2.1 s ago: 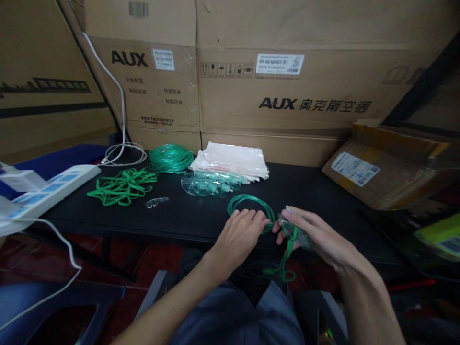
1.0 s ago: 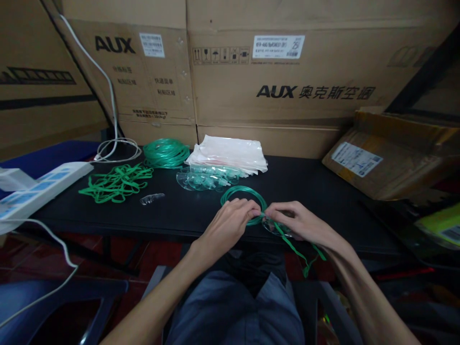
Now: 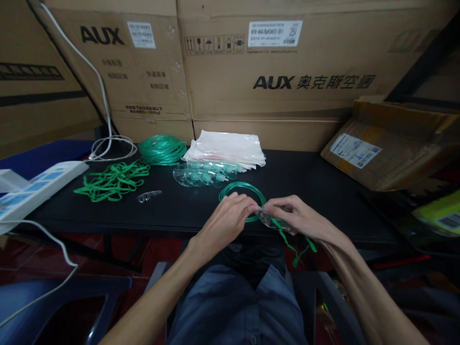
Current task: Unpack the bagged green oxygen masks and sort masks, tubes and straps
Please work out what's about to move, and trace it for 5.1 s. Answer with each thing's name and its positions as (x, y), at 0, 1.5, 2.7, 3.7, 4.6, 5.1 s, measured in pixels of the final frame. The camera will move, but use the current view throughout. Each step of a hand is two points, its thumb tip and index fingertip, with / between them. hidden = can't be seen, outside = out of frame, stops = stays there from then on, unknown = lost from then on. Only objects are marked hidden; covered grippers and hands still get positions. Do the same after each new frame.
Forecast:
clear oxygen mask with green strap: (277, 220) (275, 220) (278, 179) (295, 177) (347, 219) (324, 228)
coiled green oxygen tube: (242, 200) (240, 200) (245, 192) (271, 195) (311, 243) (294, 256)
white and clear packaging bag: (226, 148) (226, 148) (226, 148) (228, 142) (239, 179) (240, 181)
left hand: (256, 207)/(257, 216) (256, 220)/(254, 202) (263, 212)/(266, 201) (251, 156)/(249, 155) (218, 209)/(240, 207) (241, 221)/(246, 222)
right hand: (261, 209)/(262, 222) (256, 204)/(261, 217) (263, 173)/(268, 171) (279, 177)/(285, 175) (327, 220)/(324, 221) (309, 231)/(306, 231)

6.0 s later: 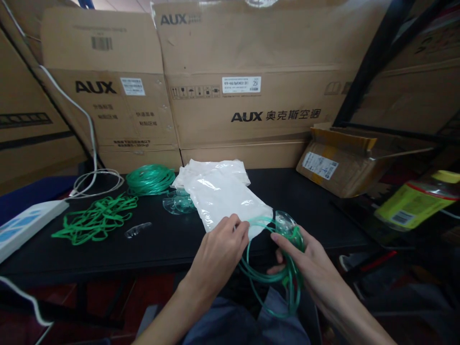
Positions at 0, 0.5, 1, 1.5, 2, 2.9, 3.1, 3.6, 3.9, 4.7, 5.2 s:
clear oxygen mask with green strap: (287, 228) (290, 224) (274, 219) (263, 218) (253, 217) (273, 197) (277, 193) (293, 194) (289, 185) (283, 183) (278, 183)
coiled green oxygen tube: (267, 264) (269, 257) (247, 232) (240, 235) (231, 230) (256, 198) (261, 192) (280, 195) (274, 182) (273, 179) (270, 179)
white and clear packaging bag: (227, 199) (227, 200) (222, 200) (221, 197) (217, 200) (270, 202) (278, 198) (295, 200) (287, 192) (280, 185) (280, 186)
left hand: (243, 232)/(246, 231) (249, 234)/(251, 233) (256, 225)/(257, 227) (255, 224)/(258, 222) (255, 230)/(263, 217) (303, 229)/(321, 228) (309, 233)/(329, 222) (319, 242)/(322, 220) (275, 192)/(272, 194) (282, 184)/(280, 183) (285, 190)/(282, 188)
right hand: (270, 233)/(278, 233) (273, 226)/(277, 225) (273, 216)/(264, 209) (259, 224)/(252, 218) (253, 232)/(245, 217) unknown

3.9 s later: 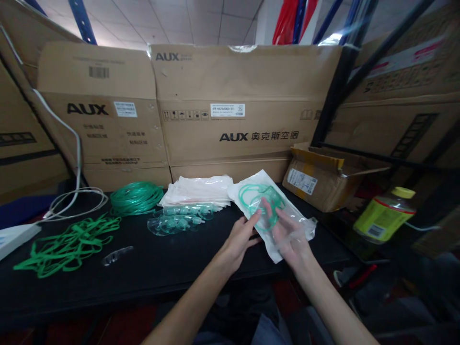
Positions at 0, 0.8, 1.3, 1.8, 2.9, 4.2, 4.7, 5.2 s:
clear oxygen mask with green strap: (272, 204) (270, 201) (265, 200) (265, 196) (280, 197) stops
coiled green oxygen tube: (259, 201) (260, 197) (257, 196) (255, 191) (274, 195) stops
white and clear packaging bag: (270, 211) (267, 203) (266, 204) (264, 200) (280, 199) stops
left hand: (260, 211)/(258, 212) (267, 202)/(266, 200) (270, 208)/(268, 205) (266, 205)/(262, 198) (267, 209)/(267, 202) (242, 258)/(249, 256) (236, 252)/(243, 255) (227, 246)/(235, 240)
right hand: (274, 208)/(272, 201) (272, 216)/(274, 212) (262, 220)/(259, 217) (305, 207)/(303, 206) (310, 212)/(309, 207) (224, 184)/(227, 182) (217, 186)/(219, 184) (215, 186)/(211, 188)

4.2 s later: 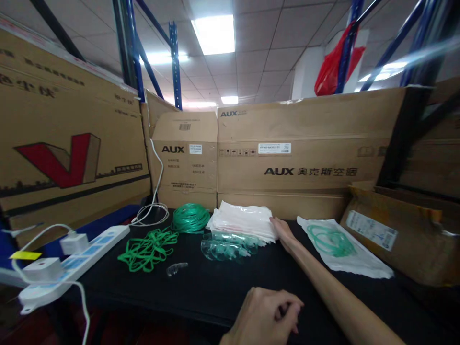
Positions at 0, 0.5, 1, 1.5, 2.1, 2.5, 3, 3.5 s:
clear oxygen mask without strap: hidden hidden hidden (252, 237) (250, 238) (250, 239) (274, 253) (277, 281)
left hand: (299, 310)/(307, 311) (292, 299)/(300, 306) (279, 288)/(288, 284) (243, 233)/(245, 229) (243, 245)/(243, 234) (243, 243)/(242, 234) (239, 238)/(241, 232) (189, 273)/(189, 261)
right hand: (268, 215)/(270, 213) (261, 216)/(262, 215) (261, 217)/(257, 218) (255, 229)/(253, 228) (249, 246)/(247, 233) (251, 242)/(251, 235) (276, 241)/(269, 241) (277, 271)/(269, 272)

